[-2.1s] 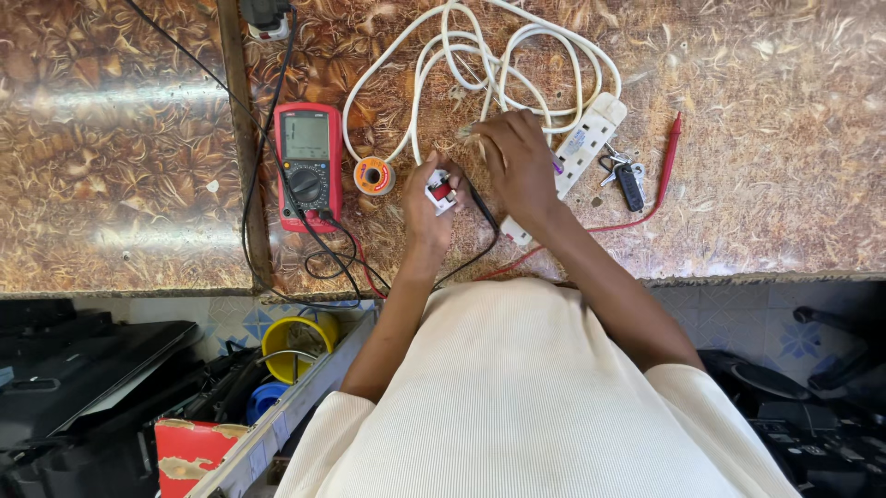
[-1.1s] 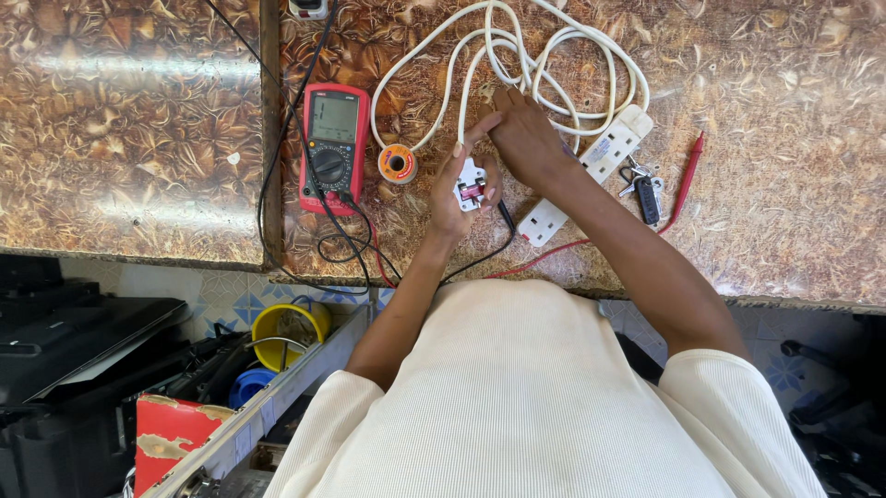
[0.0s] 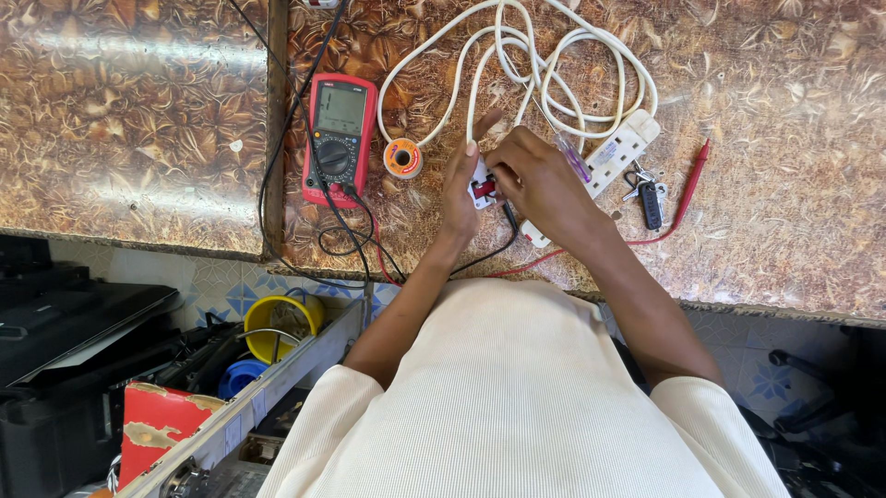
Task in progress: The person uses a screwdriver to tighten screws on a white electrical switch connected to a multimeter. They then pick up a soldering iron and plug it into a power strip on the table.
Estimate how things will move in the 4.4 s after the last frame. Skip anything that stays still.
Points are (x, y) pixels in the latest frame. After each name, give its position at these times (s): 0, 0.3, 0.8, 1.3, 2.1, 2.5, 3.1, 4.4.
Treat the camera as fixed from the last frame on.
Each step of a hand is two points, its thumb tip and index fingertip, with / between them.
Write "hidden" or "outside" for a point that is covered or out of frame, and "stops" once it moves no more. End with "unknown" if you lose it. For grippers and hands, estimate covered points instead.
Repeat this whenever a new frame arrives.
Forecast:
white electrical plug with red fuse holder: (482, 185) (489, 190) (495, 190) (498, 193) (492, 191) (493, 192) (499, 195) (494, 201)
left hand: (468, 149)/(493, 111) (469, 152)/(496, 117) (474, 159)/(504, 129) (472, 162)/(506, 138) (463, 159)/(511, 144) (466, 153)/(516, 131) (472, 157)/(522, 135) (497, 168)/(519, 135)
right hand: (500, 179)/(489, 174) (503, 185)/(499, 181) (520, 200)/(494, 132) (524, 196)/(489, 144) (496, 181)/(498, 171) (501, 185)/(507, 181) (514, 191)/(512, 182) (572, 167)/(594, 158)

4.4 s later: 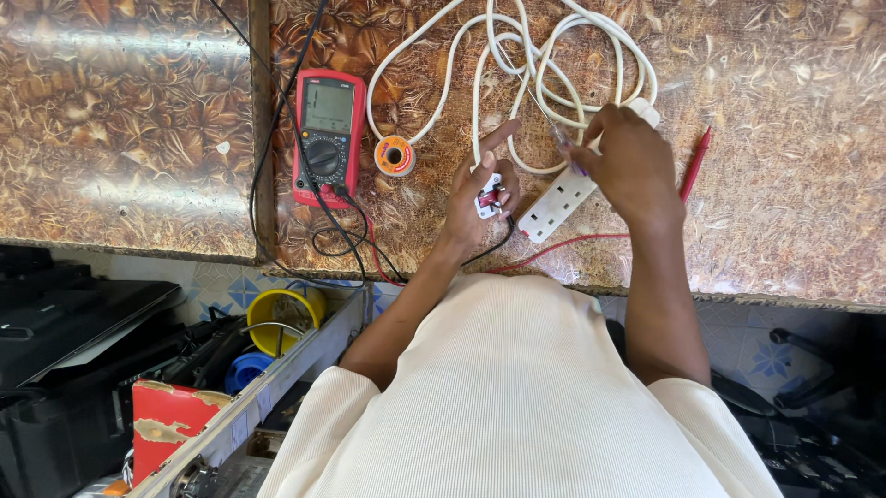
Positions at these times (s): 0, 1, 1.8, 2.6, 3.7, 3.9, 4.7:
white electrical plug with red fuse holder: (489, 198) (480, 188) (484, 191) (475, 184) (467, 186) (463, 186) (473, 162)
screwdriver with clear purple handle: (558, 136) (652, 214) (616, 206) (584, 204) (584, 208) (572, 227) (564, 223)
left hand: (491, 164)/(514, 128) (486, 157)/(515, 131) (487, 157)/(522, 141) (459, 149)/(510, 142) (462, 151)/(505, 156) (466, 155)/(505, 160) (503, 169)/(515, 151)
right hand: (569, 160)/(592, 150) (744, 252)/(767, 248) (687, 222)/(695, 215) (630, 236)/(619, 213) (612, 231)/(628, 217) (592, 264)/(610, 241) (586, 263)/(592, 240)

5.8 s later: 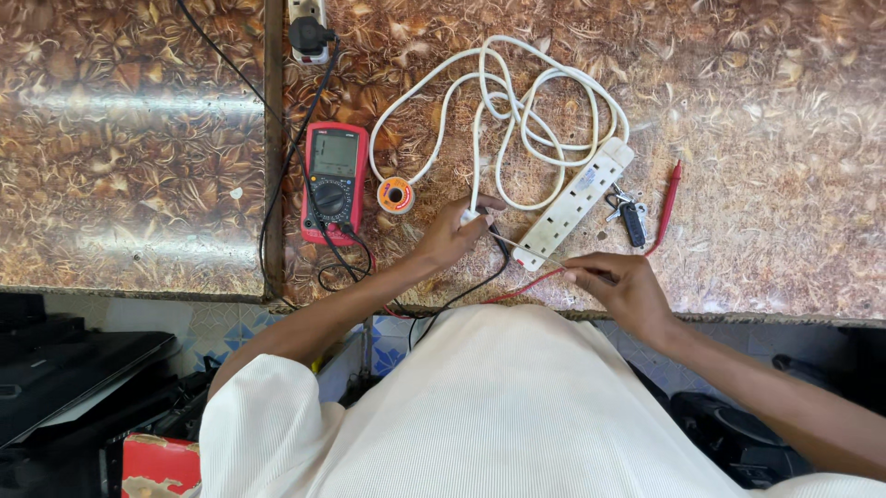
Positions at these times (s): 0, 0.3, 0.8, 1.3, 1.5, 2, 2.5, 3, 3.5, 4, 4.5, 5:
white electrical plug with red fuse holder: (472, 221) (471, 217) (464, 229) (448, 206) (442, 212) (430, 212) (425, 213) (449, 212) (468, 218) (462, 215) stops
screwdriver with clear purple handle: (550, 261) (545, 267) (543, 263) (552, 258) (547, 197) (522, 140) (492, 154) (505, 164) (474, 172) (485, 183) (479, 201) (461, 224)
left hand: (487, 227)/(507, 210) (484, 219)/(506, 205) (480, 235)/(495, 225) (473, 203)/(486, 192) (455, 183)/(466, 170) (418, 188)/(439, 189) (404, 191)/(432, 182) (422, 192)/(455, 177) (443, 204)/(468, 188) (440, 196)/(468, 177) stops
right hand: (570, 283)/(562, 272) (567, 306)/(568, 287) (559, 289)/(547, 271) (560, 264)/(543, 275) (567, 232)/(562, 235) (516, 169)/(510, 162) (506, 180)/(502, 176) (500, 217)/(496, 210) (467, 221)/(461, 213) (471, 240)/(462, 231) stops

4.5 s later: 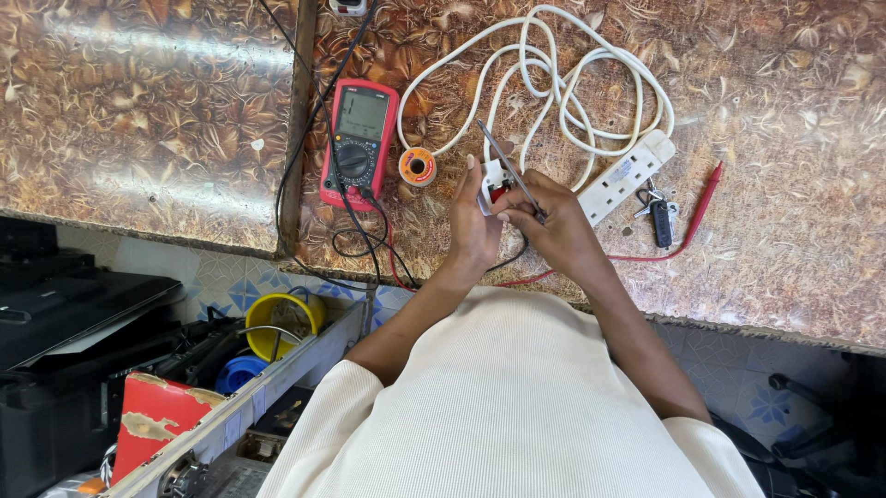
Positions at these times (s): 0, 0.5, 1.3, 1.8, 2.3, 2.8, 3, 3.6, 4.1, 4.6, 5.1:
white electrical plug with red fuse holder: (494, 188) (492, 187) (498, 190) (497, 192) (493, 203) (482, 201) (480, 203) (477, 197) (488, 195) (495, 195) (502, 196)
screwdriver with clear purple handle: (516, 177) (495, 199) (694, 191) (690, 202) (672, 206) (197, 68) (465, 121) (661, 218) (675, 207) (631, 247) (613, 243)
bunch of keys with black fob: (659, 216) (659, 216) (659, 216) (660, 230) (674, 248) hidden hidden hidden hidden hidden hidden
left hand: (469, 170)/(500, 153) (474, 171)/(507, 153) (473, 163)/(513, 160) (477, 165)/(512, 163) (478, 172)/(509, 173) (463, 169)/(499, 168) (473, 173)/(499, 169) (467, 168)/(496, 167) (475, 162)/(512, 168) (489, 163)/(510, 176) (493, 161)/(517, 177)
right hand: (503, 220)/(495, 212) (500, 218)/(493, 208) (683, 213)/(679, 202) (659, 231)/(678, 236) (672, 247)/(651, 239) (210, 110)/(173, 94) (476, 156)/(475, 123) (649, 246)/(671, 201) (725, 232)/(748, 240) (721, 266)/(755, 271) (696, 272)/(727, 273)

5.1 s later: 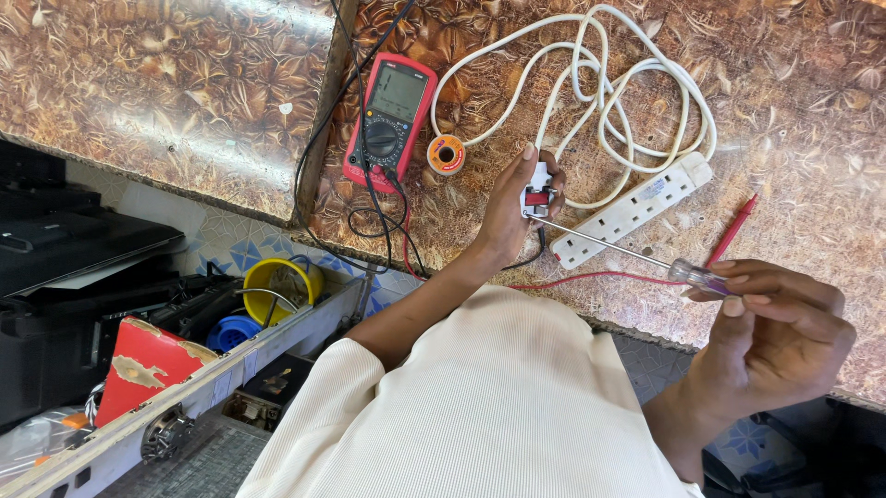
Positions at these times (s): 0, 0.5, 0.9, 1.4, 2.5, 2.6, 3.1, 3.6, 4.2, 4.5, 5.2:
white electrical plug with red fuse holder: (536, 195) (539, 194) (531, 198) (530, 197) (521, 193) (518, 188) (540, 173) (539, 168) (535, 165) (531, 169) (497, 179)
screwdriver with clear purple handle: (651, 261) (648, 258) (622, 265) (633, 265) (618, 261) (601, 263) (596, 280) (582, 279) (591, 282) (595, 279) (631, 132)
left hand: (532, 158)/(554, 178) (534, 160)/(556, 178) (534, 166)/(551, 185) (534, 166)/(547, 190) (524, 161)/(535, 185) (524, 157)/(534, 180) (556, 172)/(549, 192) (556, 174)/(546, 152) (548, 171)/(545, 171) (549, 168)/(549, 190) (493, 153)/(506, 160)
right hand: (738, 305)/(768, 311) (732, 298)/(755, 302) (673, 300)/(676, 291) (689, 263)/(717, 233) (665, 296)/(663, 272) (632, 309)/(648, 278) (607, 319)/(605, 295) (593, 312)/(598, 298) (611, 298)/(590, 288) (616, 307)/(584, 285) (592, 170)/(594, 161)

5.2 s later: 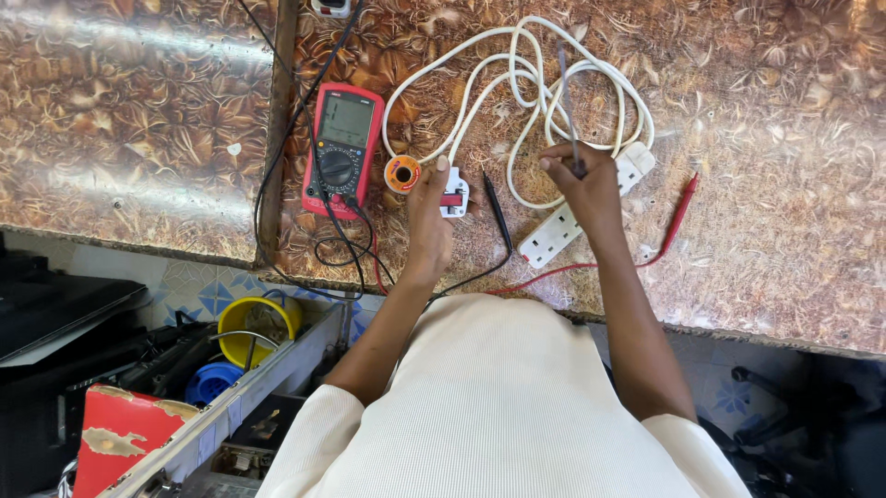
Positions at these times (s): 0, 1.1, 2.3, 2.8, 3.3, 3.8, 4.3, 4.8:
white electrical plug with red fuse holder: (453, 195) (441, 190) (463, 197) (474, 196) (479, 200) (481, 203) (484, 204) (467, 200)
screwdriver with clear purple handle: (572, 134) (520, 143) (546, 144) (506, 176) (530, 179) (530, 180) (529, 176) (614, 221)
left hand: (445, 170)/(459, 175) (418, 176)/(447, 163) (444, 181)/(472, 178) (459, 174)/(475, 179) (467, 177)/(494, 162) (471, 182)/(495, 165) (475, 184)/(495, 167) (460, 176)/(480, 166)
right hand: (542, 174)/(542, 166) (531, 170)/(533, 169) (551, 191)/(549, 182) (500, 226)/(497, 215) (507, 229)/(504, 223) (499, 231)/(503, 224) (503, 227)/(506, 221) (639, 259)/(658, 250)

